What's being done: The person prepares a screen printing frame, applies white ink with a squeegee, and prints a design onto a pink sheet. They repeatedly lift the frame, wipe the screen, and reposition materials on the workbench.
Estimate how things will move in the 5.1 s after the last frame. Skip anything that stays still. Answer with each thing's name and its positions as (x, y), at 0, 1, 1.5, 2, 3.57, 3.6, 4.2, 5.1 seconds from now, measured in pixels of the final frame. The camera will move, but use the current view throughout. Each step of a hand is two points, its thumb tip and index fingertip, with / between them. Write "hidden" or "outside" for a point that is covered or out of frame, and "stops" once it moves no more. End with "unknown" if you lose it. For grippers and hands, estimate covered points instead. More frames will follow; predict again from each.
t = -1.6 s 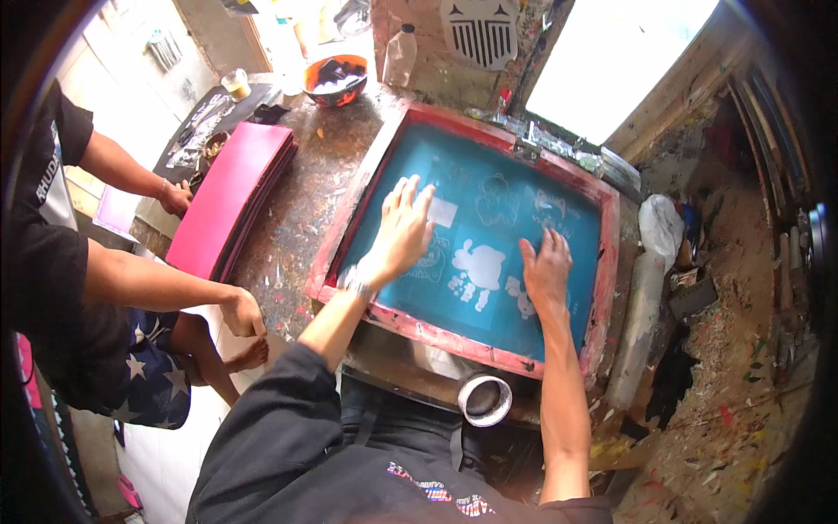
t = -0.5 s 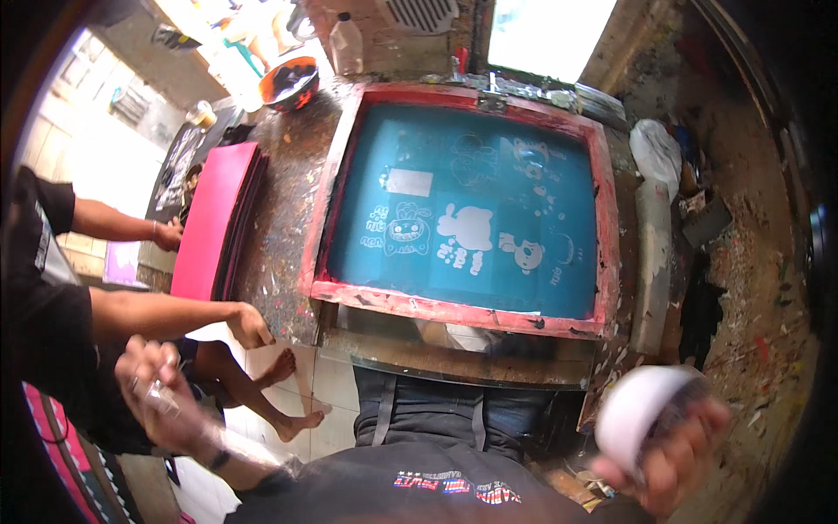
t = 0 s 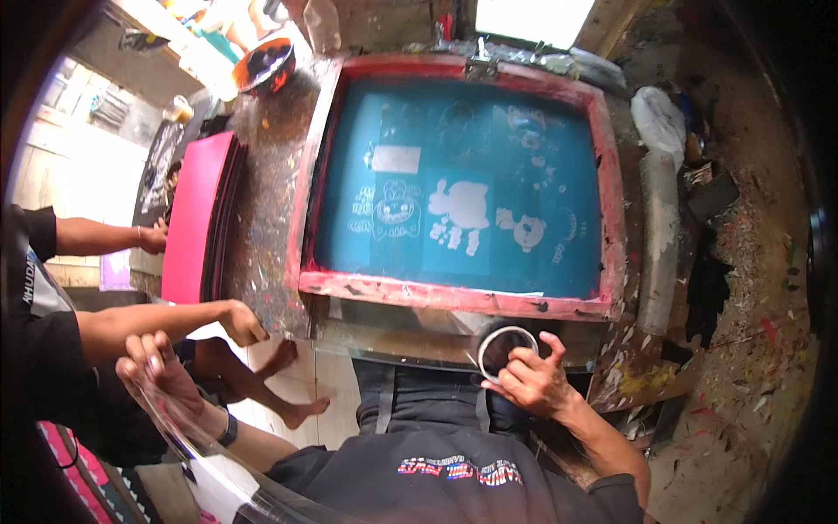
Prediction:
roll of clear tape: (508, 351) (499, 356) (499, 356) (505, 355) (676, 372) stops
strip of clear tape: (216, 478) (447, 137) (444, 141) hidden hidden hidden hidden hidden
strip of clear tape: hidden hidden hidden hidden (212, 393) (209, 390) (460, 132) (468, 129)
left hand: (138, 378)/(140, 376) (379, 141)/(360, 116) (401, 153)/(389, 120) (468, 376)/(476, 351) (159, 340)/(166, 338) (164, 330)/(170, 330) (399, 121)/(382, 95) unknown
right hand: (488, 386)/(509, 377) (521, 153)/(541, 125) (491, 154)/(515, 130) (482, 390)/(494, 378) (670, 384)/(677, 368) (649, 409)/(651, 379) (523, 134)/(547, 111) (501, 137)/(521, 115)

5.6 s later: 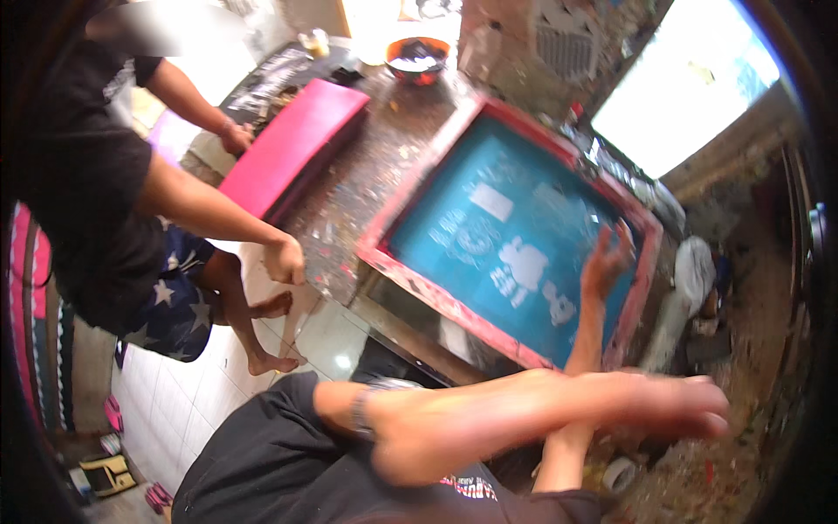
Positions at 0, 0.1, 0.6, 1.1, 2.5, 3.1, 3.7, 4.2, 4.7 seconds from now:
red screen printing frame with blue mesh: (513, 238) (513, 238) (513, 238) (527, 245) (614, 97) (560, 192) (506, 241) stops
rolled translucent plastic sheet: (665, 334) (665, 334) (665, 334) (665, 334) (643, 360) hidden hidden hidden hidden
left hand: outside outside outside (426, 309)/(426, 277) outside (512, 200)/(478, 145) (437, 329)/(429, 294) (478, 319)/(478, 266) (474, 321)/(475, 281)
right hand: (603, 227)/(622, 221) (629, 250)/(638, 242) (608, 407)/(613, 400) (601, 427)/(606, 433) (580, 424)/(576, 426) (599, 454)/(593, 450) (611, 444)/(608, 455) (620, 407)/(620, 413) (608, 406)/(605, 409)

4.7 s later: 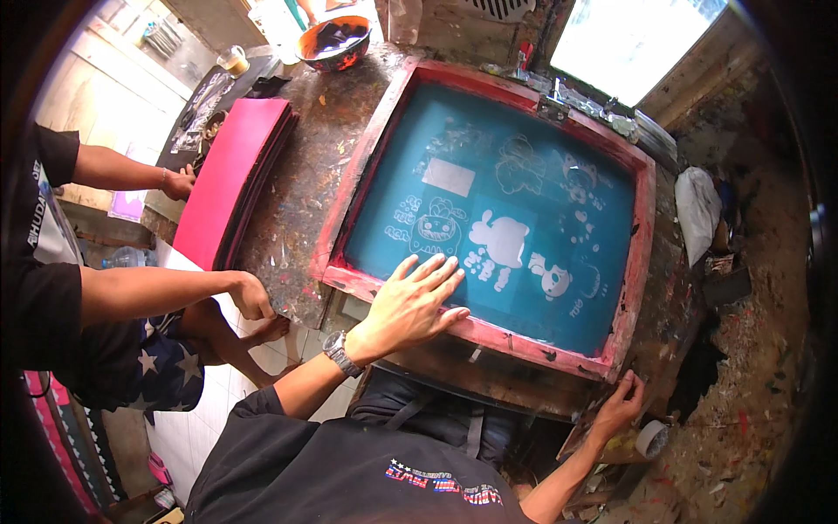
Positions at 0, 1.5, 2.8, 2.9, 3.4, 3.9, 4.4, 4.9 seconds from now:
left hand: (461, 313)/(454, 268) (440, 294)/(444, 274) (408, 324)/(397, 282) (409, 325)/(397, 285) (402, 325)/(391, 285) (407, 322)/(388, 283) (393, 328)/(374, 295) (404, 331)/(389, 294)
right hand: (630, 372)/(628, 374) (639, 374)/(633, 387) (669, 263)/(670, 272) (671, 263)/(671, 275) (664, 255)/(681, 256) (659, 267)/(659, 269) (661, 268)/(662, 274) (668, 267)/(670, 270)

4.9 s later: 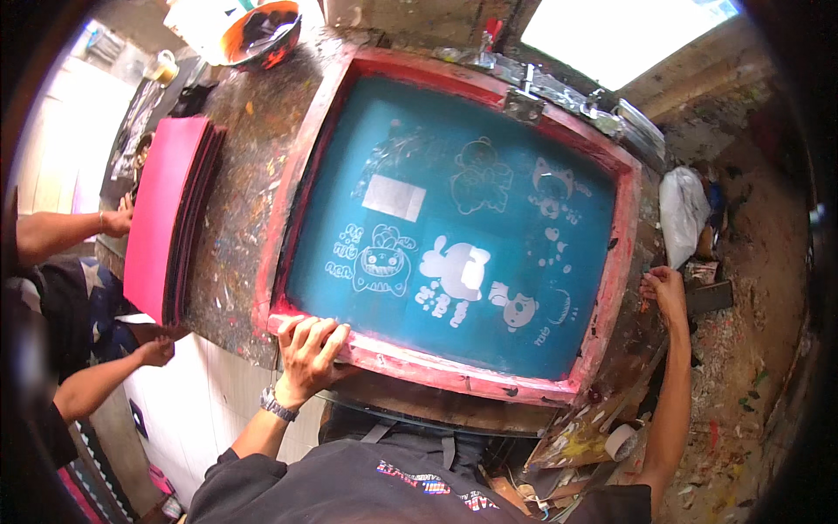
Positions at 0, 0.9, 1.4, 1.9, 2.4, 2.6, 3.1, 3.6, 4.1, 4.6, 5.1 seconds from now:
left hand: (362, 362)/(342, 327) (362, 363)/(347, 328) (326, 359)/(332, 340) (356, 353)/(340, 322) (354, 357)/(336, 325) (364, 346)/(346, 312) (355, 344)/(336, 312) (358, 348)/(334, 311) (354, 348)/(332, 314) (346, 355)/(324, 322) (360, 358)/(350, 326)
right hand: (645, 271)/(647, 274) (648, 271)/(659, 274) (641, 276)/(653, 280) (643, 268)/(658, 270) (642, 275)/(657, 266) (656, 285)/(661, 286) (599, 390)/(607, 380) (594, 393)/(597, 392) (606, 376)/(607, 375) (604, 380)/(604, 377) (615, 379)/(621, 382)

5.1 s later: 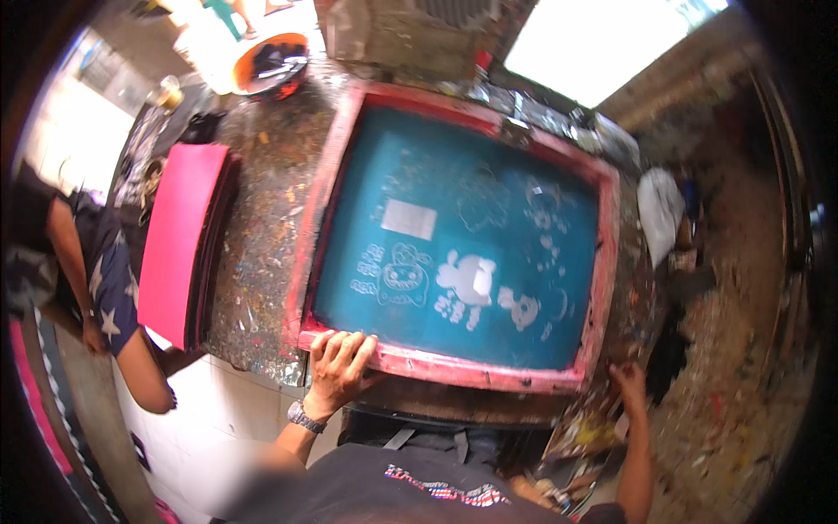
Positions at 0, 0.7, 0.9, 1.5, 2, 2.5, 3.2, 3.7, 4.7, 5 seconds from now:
small dark wet rag: (276, 62) (276, 62) (276, 62) (276, 62) (265, 74) (273, 79) (278, 66) (281, 74) (279, 71) (279, 45)
left hand: (379, 370)/(369, 339) (378, 368)/(357, 334) (372, 332)/(350, 291) (323, 166)/(317, 179) (322, 171)/(317, 179) (323, 170)/(318, 179) (321, 168)/(316, 175) (324, 169)/(317, 177) (328, 174)/(320, 182) (339, 166)/(330, 174)
right hand: (612, 368)/(619, 371) (606, 347)/(617, 346) (593, 308)/(601, 304) (276, 88)/(278, 64) (278, 74)/(270, 63) (285, 93)/(287, 88) (284, 40)/(283, 46) (275, 58)/(281, 56) (272, 56)/(279, 57) (274, 50)/(284, 39)

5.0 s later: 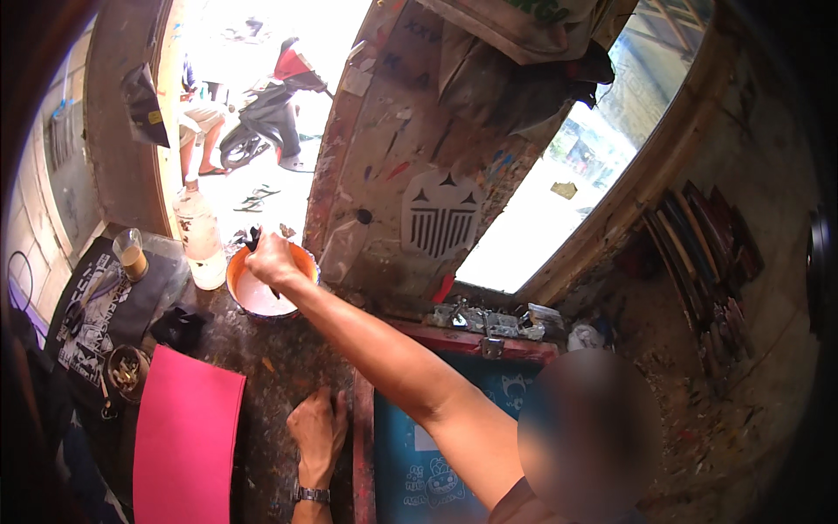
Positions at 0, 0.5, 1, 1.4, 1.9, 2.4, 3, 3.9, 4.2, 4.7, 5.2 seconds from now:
red screen printing frame with blue mesh: (458, 435) (458, 435) (458, 437) (452, 437) (444, 431) (441, 433) (441, 433) (441, 433) (441, 433) (441, 434) (431, 439)
small dark wet rag: (257, 246) (277, 258) (482, 416) (475, 409) (486, 472) (275, 229) (252, 284) stops
black and purple cloth: hidden hidden (624, 436) (624, 436) (624, 436) (624, 436) (624, 436) (624, 436) (614, 432) (628, 425) (459, 447)
left hand: (342, 394)/(331, 401) (369, 418)/(342, 368) (363, 413)/(342, 361) (356, 415)/(338, 362) (350, 414)/(329, 363) (361, 414)/(337, 364) (356, 409)/(335, 364) (360, 441)/(352, 406) outside outside outside
right hand: (250, 250)/(257, 237) (262, 231)/(264, 223) (466, 426)/(474, 402) (478, 419)/(474, 396) (486, 479)/(474, 468) (265, 224)/(274, 210) (266, 323)/(277, 318) (613, 436)/(629, 435) (601, 432)/(615, 432) (622, 419)/(621, 394) (435, 445)/(418, 427)

